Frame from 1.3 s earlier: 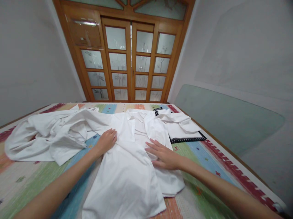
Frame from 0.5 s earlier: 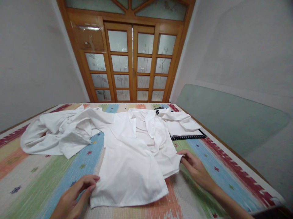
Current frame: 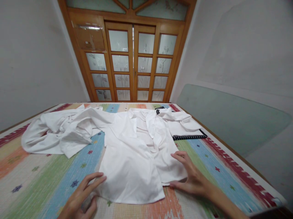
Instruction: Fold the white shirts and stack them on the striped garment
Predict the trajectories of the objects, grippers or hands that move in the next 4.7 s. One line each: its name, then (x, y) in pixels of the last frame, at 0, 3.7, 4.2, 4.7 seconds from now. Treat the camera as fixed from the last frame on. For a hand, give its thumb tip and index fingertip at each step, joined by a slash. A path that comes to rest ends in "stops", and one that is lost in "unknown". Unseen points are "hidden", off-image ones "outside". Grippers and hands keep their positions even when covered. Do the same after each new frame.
white button-up shirt: (139, 148) (138, 142) (136, 144) (138, 147)
right hand: (174, 181)/(172, 156) (135, 112)/(133, 111) (132, 117)/(130, 115) (128, 131)/(129, 125)

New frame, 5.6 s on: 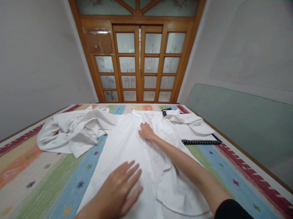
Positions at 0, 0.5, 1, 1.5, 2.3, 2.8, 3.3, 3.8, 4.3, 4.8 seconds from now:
white button-up shirt: (146, 150) (145, 149) (145, 148) (145, 146) stops
left hand: (138, 188)/(142, 171) (121, 126)/(120, 123) (117, 125)/(115, 122) (139, 123)/(139, 120) (136, 123)/(136, 122) (136, 123)/(136, 123) (137, 124)/(139, 123) (139, 122)/(140, 123) (147, 126)/(145, 121) (147, 125)/(148, 120)
right hand: (140, 130)/(140, 127) (141, 132)/(139, 130) (141, 132)/(138, 129) (141, 132)/(138, 129) (143, 131)/(142, 128) (156, 117)/(158, 114) (145, 114)/(143, 112) (139, 118)/(138, 119) (144, 116)/(144, 116) (145, 118)/(144, 118)

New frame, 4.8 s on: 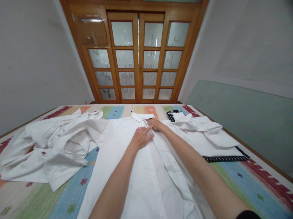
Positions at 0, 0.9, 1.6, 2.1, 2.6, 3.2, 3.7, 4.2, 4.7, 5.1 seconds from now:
left hand: (152, 134)/(152, 127) (147, 134)/(147, 130) (147, 133)/(147, 130) (146, 133)/(147, 130) (147, 133)/(147, 130) (147, 132)/(147, 129) (147, 133)/(147, 130) stops
right hand: (148, 123)/(146, 122) (167, 117)/(166, 116) (167, 113)/(168, 112) (175, 110)/(174, 110) unknown

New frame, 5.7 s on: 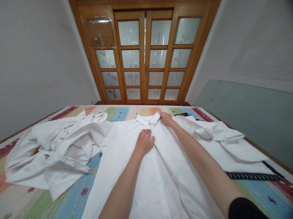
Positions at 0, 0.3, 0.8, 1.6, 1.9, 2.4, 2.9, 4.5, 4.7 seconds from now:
white button-up shirt: (156, 161) (156, 160) (155, 162) (155, 163) (155, 164) (159, 169) (158, 166) stops
right hand: (161, 118)/(160, 117) (161, 116)/(161, 115) (161, 119)/(160, 121) (158, 122)/(158, 118) (159, 128)/(160, 123) (201, 129)/(203, 125) (226, 130)/(225, 130) (249, 142)/(244, 138) (255, 128)/(252, 132)

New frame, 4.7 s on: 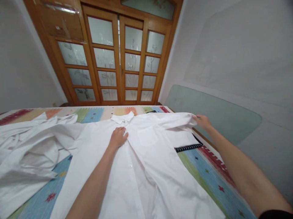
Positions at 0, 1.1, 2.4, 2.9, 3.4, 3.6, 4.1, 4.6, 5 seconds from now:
white button-up shirt: (131, 158) (132, 159) (131, 161) (131, 165) (132, 165) (132, 164) (133, 161) (130, 158) (131, 156)
right hand: (192, 117)/(191, 120) (158, 116)/(159, 111) (159, 168)/(155, 164) outside outside outside outside (125, 126)/(125, 125) (124, 123)/(126, 123)

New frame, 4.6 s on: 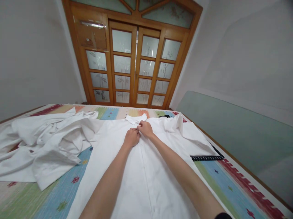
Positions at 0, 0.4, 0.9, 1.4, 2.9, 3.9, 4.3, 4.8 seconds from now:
left hand: (138, 133)/(140, 133) (138, 133)/(140, 133) (139, 133)/(140, 133) (135, 129)/(135, 126) (135, 121)/(137, 121) stops
right hand: (139, 127)/(139, 126) (137, 124)/(139, 124) (137, 122)/(138, 123) (138, 123)/(136, 123) (137, 122)/(136, 121) (138, 121)/(136, 122) stops

